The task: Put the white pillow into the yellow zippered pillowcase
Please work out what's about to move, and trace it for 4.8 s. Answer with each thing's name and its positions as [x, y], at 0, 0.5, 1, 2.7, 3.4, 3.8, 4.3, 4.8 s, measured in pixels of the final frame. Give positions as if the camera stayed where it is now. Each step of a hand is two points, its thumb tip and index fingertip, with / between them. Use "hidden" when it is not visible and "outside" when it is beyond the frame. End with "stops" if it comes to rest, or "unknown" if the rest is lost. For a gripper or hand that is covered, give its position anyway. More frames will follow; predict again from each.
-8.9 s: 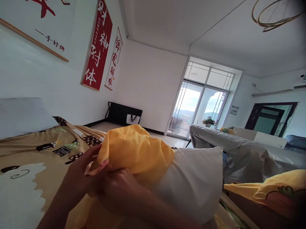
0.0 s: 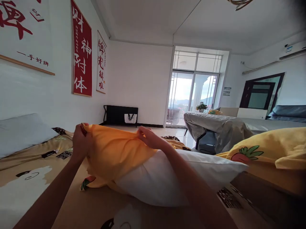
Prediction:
white pillow: [160, 177] [157, 178] [167, 180] [149, 157] [143, 157] [144, 155] [146, 148] [150, 160]
yellow carrot-print pillowcase: [117, 154] [115, 159] [116, 169] [101, 141] [110, 158] [106, 155] [103, 156] [107, 159]
left hand: [90, 134]/[89, 126] [88, 139]/[84, 145] [87, 150]/[85, 150] [73, 124]/[72, 126] [120, 153]/[121, 149] [126, 166]/[129, 161] [132, 165]/[131, 166] [136, 158]/[134, 162]
right hand: [138, 135]/[141, 136] [139, 132]/[139, 135] [149, 146]/[148, 145] [167, 129]/[167, 129] [140, 156]/[139, 148] [144, 167]/[137, 160] [127, 150]/[123, 149] [137, 174]/[137, 173]

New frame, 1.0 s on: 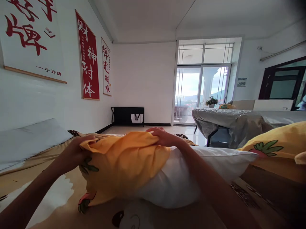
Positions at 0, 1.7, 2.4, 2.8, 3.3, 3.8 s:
white pillow: [170, 175] [155, 154] [149, 155] [150, 153] [151, 146] [156, 158]
yellow carrot-print pillowcase: [122, 164] [109, 140] [118, 156] [115, 153] [111, 154] [115, 157]
left hand: [96, 147]/[94, 147] [84, 126]/[83, 128] [127, 151]/[128, 148] [133, 164]/[136, 158] [138, 162]/[137, 163] [143, 156]/[141, 160]
right hand: [153, 144]/[151, 143] [172, 127]/[171, 127] [146, 154]/[145, 147] [150, 164]/[144, 158] [133, 148]/[130, 148] [144, 171]/[144, 170]

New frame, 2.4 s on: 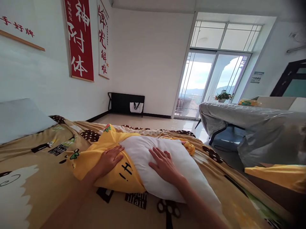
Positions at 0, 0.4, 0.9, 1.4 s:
white pillow: [155, 165] [157, 162] [165, 160] [166, 171]
yellow carrot-print pillowcase: [109, 162] [103, 162] [91, 174] [103, 169]
left hand: [123, 156]/[125, 149] [131, 181]/[136, 170] [142, 193]/[139, 193] [147, 169]/[144, 173]
right hand: [151, 163]/[149, 151] [157, 179]/[147, 168] [132, 162]/[127, 158] [148, 192]/[147, 188]

